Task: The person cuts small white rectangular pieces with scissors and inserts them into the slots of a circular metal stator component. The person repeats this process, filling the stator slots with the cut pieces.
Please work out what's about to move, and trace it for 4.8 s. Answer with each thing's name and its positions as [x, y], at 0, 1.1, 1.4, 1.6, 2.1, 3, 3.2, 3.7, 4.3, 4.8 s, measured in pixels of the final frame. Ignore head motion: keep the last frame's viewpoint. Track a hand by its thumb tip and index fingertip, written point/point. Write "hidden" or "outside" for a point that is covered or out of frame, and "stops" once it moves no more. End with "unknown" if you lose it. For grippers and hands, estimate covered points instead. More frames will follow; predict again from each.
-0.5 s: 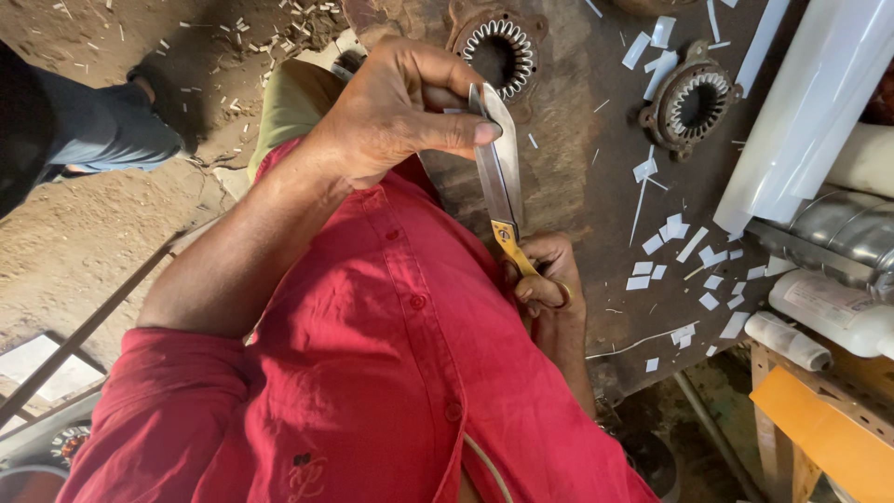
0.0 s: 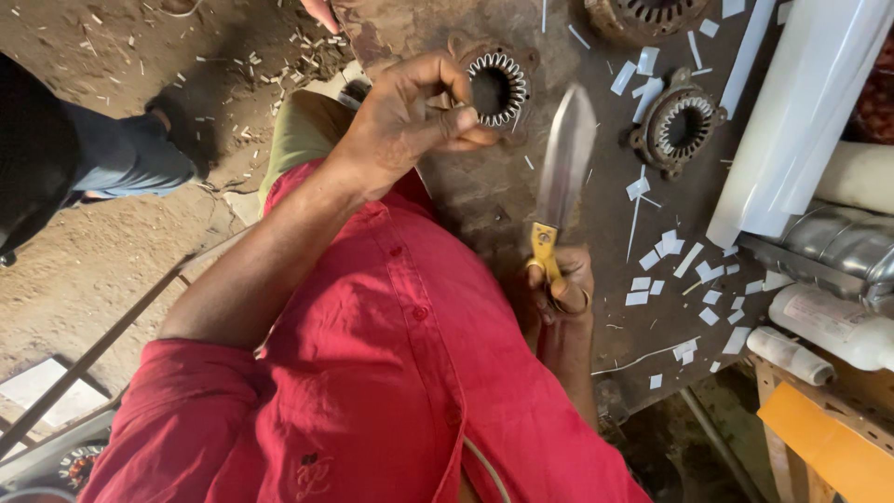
large scissors with brass handles: [546, 228] [514, 256] [514, 250] [510, 241] [507, 242] [507, 240] [507, 242] [513, 243] [581, 194] [581, 194]
small white rectangular piece: hidden [467, 114] [469, 127] hidden hidden hidden hidden [480, 150] [500, 217] [520, 192]
left hand: [476, 117]/[469, 105] [478, 117]/[484, 108] [478, 136]/[488, 119] [480, 142]/[486, 122] [480, 146]/[486, 126] [483, 148]/[486, 129] [480, 150]/[485, 129] [472, 138]/[482, 128] [507, 204]/[504, 211] [503, 187]/[504, 176]
right hand: [562, 285]/[533, 280] [576, 306]/[519, 296] [572, 302]/[521, 296] [561, 299]/[518, 292] [551, 296]/[517, 294] [549, 291]/[512, 286] [539, 283]/[521, 285] [520, 295]/[520, 286] [515, 202]/[497, 191] [534, 198]/[542, 197]

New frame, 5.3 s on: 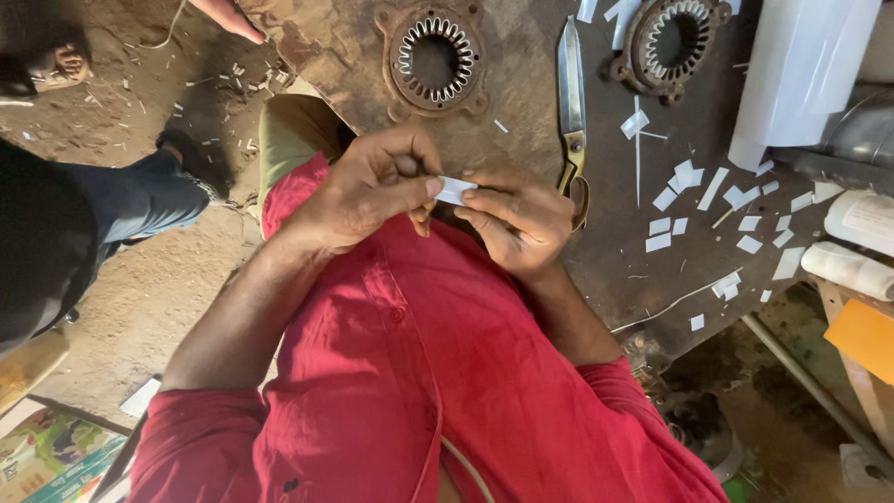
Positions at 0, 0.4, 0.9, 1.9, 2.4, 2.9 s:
small white rectangular piece: [454, 190] [465, 172] [570, 137] [396, 104] hidden hidden
round rusty metal stator: [433, 60] [433, 60] [437, 49] [370, 71] [374, 67] [368, 57]
left hand: [436, 185]/[436, 178] [449, 179]/[446, 166] [483, 130]/[473, 31] [321, 79]/[328, 29] [336, 81]/[336, 40] [332, 72]/[334, 36]
right hand: [457, 207]/[471, 194] [471, 186]/[481, 179] [571, 148]/[577, 146] [404, 110]/[418, 112] [401, 99]/[410, 104] [403, 107]/[406, 97]

